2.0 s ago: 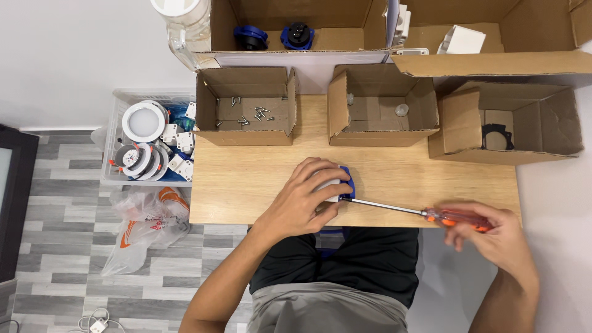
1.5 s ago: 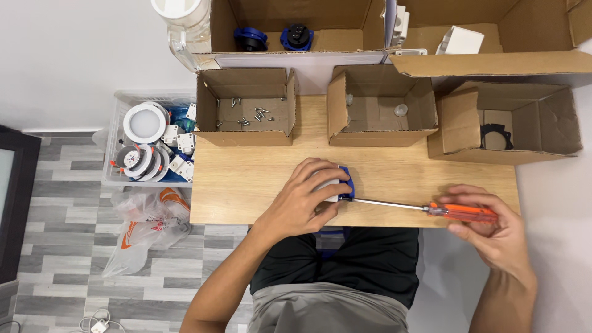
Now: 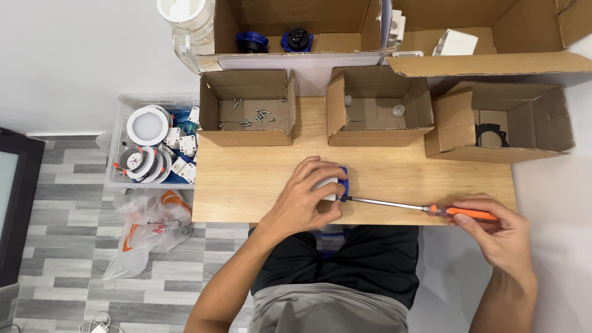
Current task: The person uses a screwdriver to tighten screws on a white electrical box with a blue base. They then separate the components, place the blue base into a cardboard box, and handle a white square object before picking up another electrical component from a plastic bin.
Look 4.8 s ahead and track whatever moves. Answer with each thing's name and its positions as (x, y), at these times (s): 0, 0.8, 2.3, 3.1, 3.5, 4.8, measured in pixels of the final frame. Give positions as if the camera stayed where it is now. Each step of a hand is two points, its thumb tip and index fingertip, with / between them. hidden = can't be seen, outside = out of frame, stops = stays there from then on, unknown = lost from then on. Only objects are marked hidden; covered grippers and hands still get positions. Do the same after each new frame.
orange-handled screwdriver: (424, 209) (433, 206) (409, 179) stops
white square electrical box: (327, 187) (327, 182) (325, 186) (315, 172) (289, 171) (284, 173)
blue flip-lid socket with black back: (343, 182) (343, 185) (343, 196) (342, 192) (354, 200) (461, 216)
left hand: (335, 198)/(341, 194) (338, 198)/(340, 200) (336, 187)/(336, 171) (313, 168)/(320, 163) (299, 170)/(302, 154) (488, 208)/(493, 204)
right hand: (457, 217)/(455, 206) (466, 230)/(479, 222) (386, 213)/(394, 191) (338, 211)/(340, 173) (347, 223)/(357, 180) (442, 233)/(488, 200)

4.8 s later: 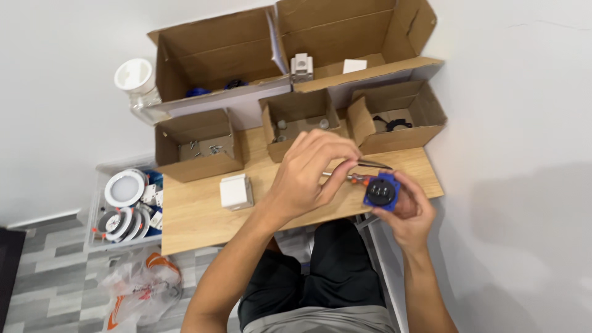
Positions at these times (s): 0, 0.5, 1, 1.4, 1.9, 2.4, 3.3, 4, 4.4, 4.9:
orange-handled screwdriver: (352, 178) (352, 178) (352, 178) (351, 180) (349, 230) (345, 231) (348, 232) (347, 238) stops
blue flip-lid socket with black back: (381, 191) (375, 198) (298, 182) (289, 186) (282, 188) (284, 190) (284, 193) (287, 197) (287, 196) (284, 192)
black rubber gasket: (372, 165) (381, 116) hidden hidden hidden hidden hidden hidden hidden hidden
left hand: (354, 163)/(356, 158) (360, 157)/(355, 156) (310, 191)/(298, 162) (292, 201)/(292, 172) (280, 200)/(289, 177) (281, 201)/(290, 180) (281, 205)/(290, 186) (282, 209)/(292, 190) (284, 207)/(292, 190) (281, 203)/(290, 187)
right hand: (371, 209)/(397, 173) (364, 217)/(389, 182) (320, 205)/(333, 167) (349, 184)/(349, 174) (356, 246)/(345, 222) (352, 245)/(339, 223) (357, 246)/(343, 226) (357, 255)/(343, 230) stops

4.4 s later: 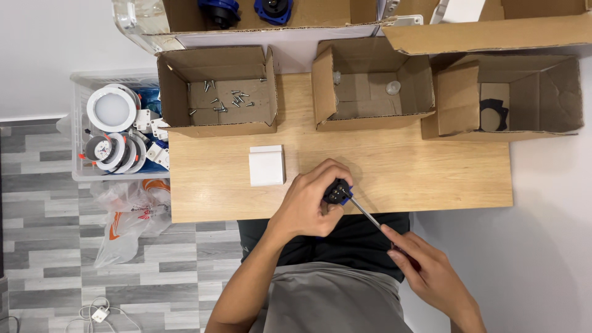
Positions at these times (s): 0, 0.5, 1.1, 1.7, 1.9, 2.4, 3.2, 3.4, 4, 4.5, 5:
orange-handled screwdriver: (383, 230) (381, 233) (382, 225) (379, 233) (379, 232) (377, 229) (370, 242) (379, 237) (421, 207) (399, 207) (443, 279)
blue flip-lid socket with black back: (338, 192) (336, 187) (338, 189) (338, 191) (337, 188) (336, 189) (335, 192) (337, 190) (335, 178) (326, 170) (324, 177)
left hand: (331, 205)/(347, 187) (329, 200)/(346, 183) (329, 204)/(345, 184) (332, 204)/(346, 187) (329, 202)/(345, 183) (329, 201)/(344, 183) (328, 203)/(345, 186) (330, 203)/(346, 183) (350, 190)/(340, 157) (308, 162)/(334, 143) (307, 155)/(333, 148)
right hand: (394, 255)/(384, 226) (391, 257)/(382, 230) (393, 244)/(384, 225) (386, 257)/(377, 227) (387, 255)/(379, 227) (388, 247)/(379, 228) (382, 264)/(369, 234) (387, 255)/(376, 228) (416, 202)/(413, 191) (389, 190)/(387, 177) (320, 197)/(321, 163)

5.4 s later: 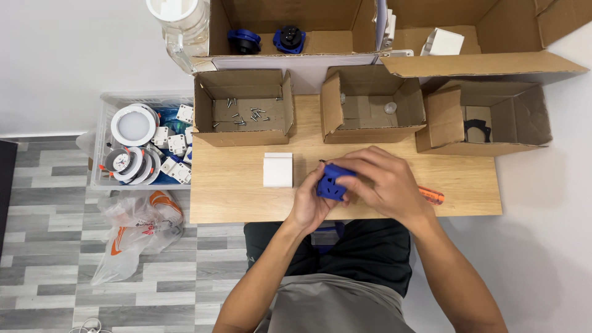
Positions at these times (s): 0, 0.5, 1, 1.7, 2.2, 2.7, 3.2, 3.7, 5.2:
left hand: (321, 163)/(341, 169) (325, 169)/(354, 169) (319, 164)/(353, 168) (321, 165)/(349, 165) (320, 165)/(347, 165) stops
right hand: (334, 178)/(333, 165) (351, 137)/(354, 170) (349, 141)/(353, 177) (349, 150)/(343, 173) (347, 152)/(341, 172) (348, 156)/(337, 167) (348, 159)/(335, 166) (346, 160)/(333, 165) (326, 203)/(324, 162)

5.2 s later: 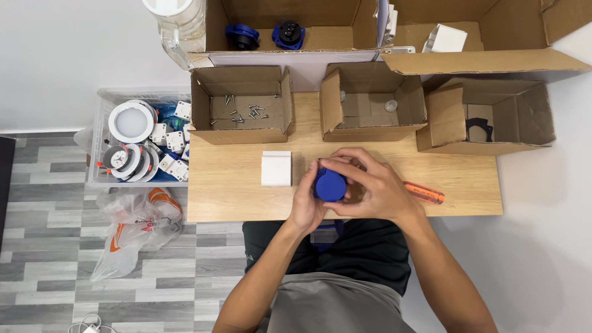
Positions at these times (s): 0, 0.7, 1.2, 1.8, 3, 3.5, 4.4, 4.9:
blue flip-lid socket with black back: (330, 185) (332, 185) (349, 197) (335, 186) (348, 172) (342, 173) (318, 73) hidden
left hand: (314, 161)/(344, 163) (317, 165)/(343, 160) (343, 178)/(369, 191) (321, 172)/(342, 158) (362, 190)/(342, 156) (345, 180)/(353, 193) (353, 90)/(348, 54) (316, 26)/(323, 17)
right hand: (325, 204)/(323, 162) (325, 194)/(331, 159) (387, 191)/(356, 178) (330, 200)/(342, 163) (371, 169)/(364, 158) (350, 190)/(354, 161) (349, 187)/(365, 168) (351, 187)/(356, 178)

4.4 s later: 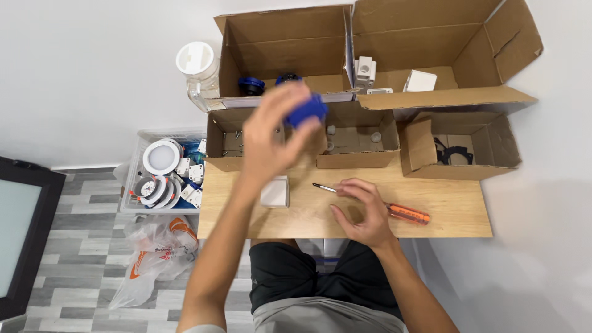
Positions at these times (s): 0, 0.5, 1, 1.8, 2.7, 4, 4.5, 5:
white square electrical box: (275, 191) (275, 191) (276, 191) (320, 216) (320, 201) (318, 200) (320, 197) (321, 190)
blue flip-lid socket with black back: (305, 111) hidden hidden hidden (284, 95) stops
left hand: (318, 121)/(309, 95) (290, 78)/(295, 72) (292, 219)/(275, 177) (311, 234)/(318, 201) (326, 212)/(321, 175) (321, 223)/(311, 178) (316, 213)/(309, 175) (308, 203)/(301, 174)
right hand: (331, 204)/(342, 186) (334, 204)/(336, 195) (326, 206)/(323, 202) (311, 237)/(317, 191) (327, 215)/(335, 177) (325, 214)/(335, 180) (325, 203)/(332, 185) (325, 211)/(334, 172)

